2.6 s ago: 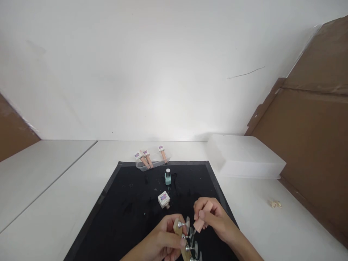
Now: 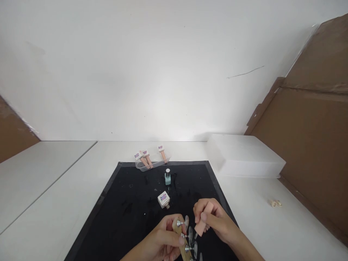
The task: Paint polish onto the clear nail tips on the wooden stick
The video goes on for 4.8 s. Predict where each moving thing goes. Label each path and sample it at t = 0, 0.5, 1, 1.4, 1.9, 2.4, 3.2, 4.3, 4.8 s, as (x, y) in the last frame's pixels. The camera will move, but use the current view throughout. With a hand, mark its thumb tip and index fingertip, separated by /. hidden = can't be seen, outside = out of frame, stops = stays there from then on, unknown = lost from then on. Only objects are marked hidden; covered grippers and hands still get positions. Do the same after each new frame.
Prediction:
wooden stick with clear nail tips: (185, 247) (182, 247) (183, 245) (181, 245) (182, 242) (182, 241) (179, 239) (152, 214) (153, 211)
polish brush with peach handle: (203, 220) (204, 218) (202, 221) (203, 215) (202, 218) (200, 217) (200, 214) (188, 209) (185, 210)
left hand: (185, 242)/(183, 234) (183, 240)/(182, 233) (182, 236)/(182, 231) (180, 234)/(180, 229) (178, 230)/(180, 226) (177, 231)/(179, 226) (171, 229)/(175, 223) (145, 195)/(146, 196) (144, 193)/(145, 193)
right hand: (199, 214)/(196, 225) (201, 210)/(198, 222) (196, 214)/(196, 225) (202, 206)/(200, 217) (198, 215)/(195, 223) (197, 215)/(193, 221) (199, 214)/(192, 214) (183, 209)/(179, 209) (183, 209)/(176, 211)

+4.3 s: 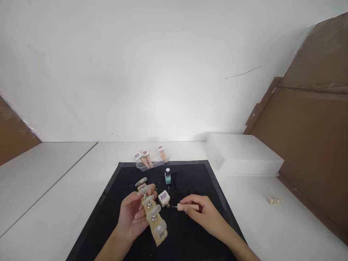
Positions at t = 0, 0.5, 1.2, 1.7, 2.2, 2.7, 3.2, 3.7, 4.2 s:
wooden stick with clear nail tips: (152, 212) (153, 209) (152, 216) (159, 222) (176, 227) (177, 227) (176, 228) stops
polish brush with peach handle: (186, 207) (184, 208) (184, 208) (195, 198) (196, 209) (195, 210) (194, 208) stops
left hand: (145, 194)/(146, 195) (144, 192)/(145, 192) (146, 194)/(146, 196) (154, 198)/(156, 201) (171, 206)/(173, 212) (171, 207)/(171, 211) (170, 211)/(170, 212) (169, 213)/(169, 212) (170, 213)/(171, 210)
right hand: (182, 207)/(178, 207) (182, 207)/(176, 209) (181, 207)/(175, 208) (193, 198)/(188, 197) (194, 212)/(189, 209) (193, 214)/(188, 211) (193, 209)/(188, 207) (196, 208)/(191, 207) (194, 206)/(190, 207)

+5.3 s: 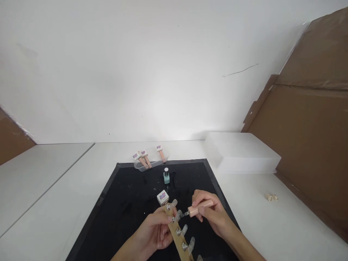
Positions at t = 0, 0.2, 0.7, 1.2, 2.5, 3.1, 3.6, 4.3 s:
wooden stick with clear nail tips: (177, 233) (178, 234) (175, 239) (168, 236) (153, 228) stops
polish brush with peach handle: (199, 208) (196, 210) (198, 200) (193, 198) (184, 211) stops
left hand: (173, 219)/(175, 217) (174, 220)/(176, 219) (169, 226)/(174, 223) (161, 219)/(168, 221) (146, 206)/(148, 207) stops
right hand: (198, 208)/(193, 209) (194, 210)/(190, 212) (195, 196)/(195, 200) (192, 191)/(189, 198) (178, 208)/(189, 213) (178, 209)/(187, 214) (178, 208)/(184, 214) (184, 210)/(183, 211)

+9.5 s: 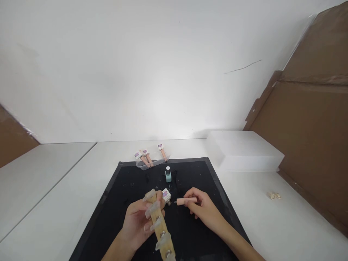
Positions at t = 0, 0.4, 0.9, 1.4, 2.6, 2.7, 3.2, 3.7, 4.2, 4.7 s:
wooden stick with clear nail tips: (160, 225) (173, 229) (178, 228) stops
polish brush with peach handle: (185, 201) (194, 193) (193, 203) (195, 201) (195, 208) (196, 205) stops
left hand: (154, 204)/(156, 205) (169, 211)/(168, 213) (174, 211)/(171, 214) (174, 212)/(175, 211) (176, 216)/(178, 214) (177, 217)/(178, 214) (179, 216)/(180, 214) (178, 218)/(179, 214) (175, 217)/(177, 214) (174, 216)/(175, 213)
right hand: (186, 202)/(185, 202) (196, 195)/(195, 192) (195, 203)/(194, 205) (196, 200)/(196, 203) (195, 204)/(197, 208) (195, 200)/(197, 205) (195, 200)/(197, 203) (195, 200)/(196, 203) (196, 200)/(197, 205) (198, 202)/(199, 208)

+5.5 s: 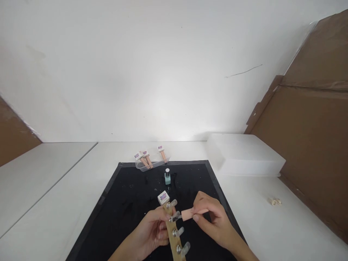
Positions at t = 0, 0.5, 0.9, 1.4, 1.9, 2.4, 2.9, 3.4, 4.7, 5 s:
wooden stick with clear nail tips: (173, 233) (174, 231) (173, 231) (173, 233) (173, 235) (174, 235) (174, 237) (175, 212) (164, 202) (159, 199)
polish brush with peach handle: (193, 212) (193, 212) (197, 211) (197, 210) (198, 204) (197, 210) (196, 194) (194, 189) (193, 191) (187, 201)
left hand: (170, 219)/(169, 218) (170, 215)/(164, 220) (169, 215)/(165, 218) (169, 220)/(169, 218) (169, 224)/(172, 220) (169, 224)/(172, 219) (166, 231)/(170, 222) (164, 212)/(166, 203) (162, 198)/(167, 193) (155, 192)/(161, 189)
right hand: (196, 212)/(195, 217) (196, 213)/(194, 219) (200, 212)/(198, 218) (199, 209)/(199, 217) (199, 203)/(199, 210) (198, 207)/(197, 213) (197, 192)/(195, 193) (195, 197)/(195, 186) (193, 194)/(190, 190) (188, 202)/(182, 199)

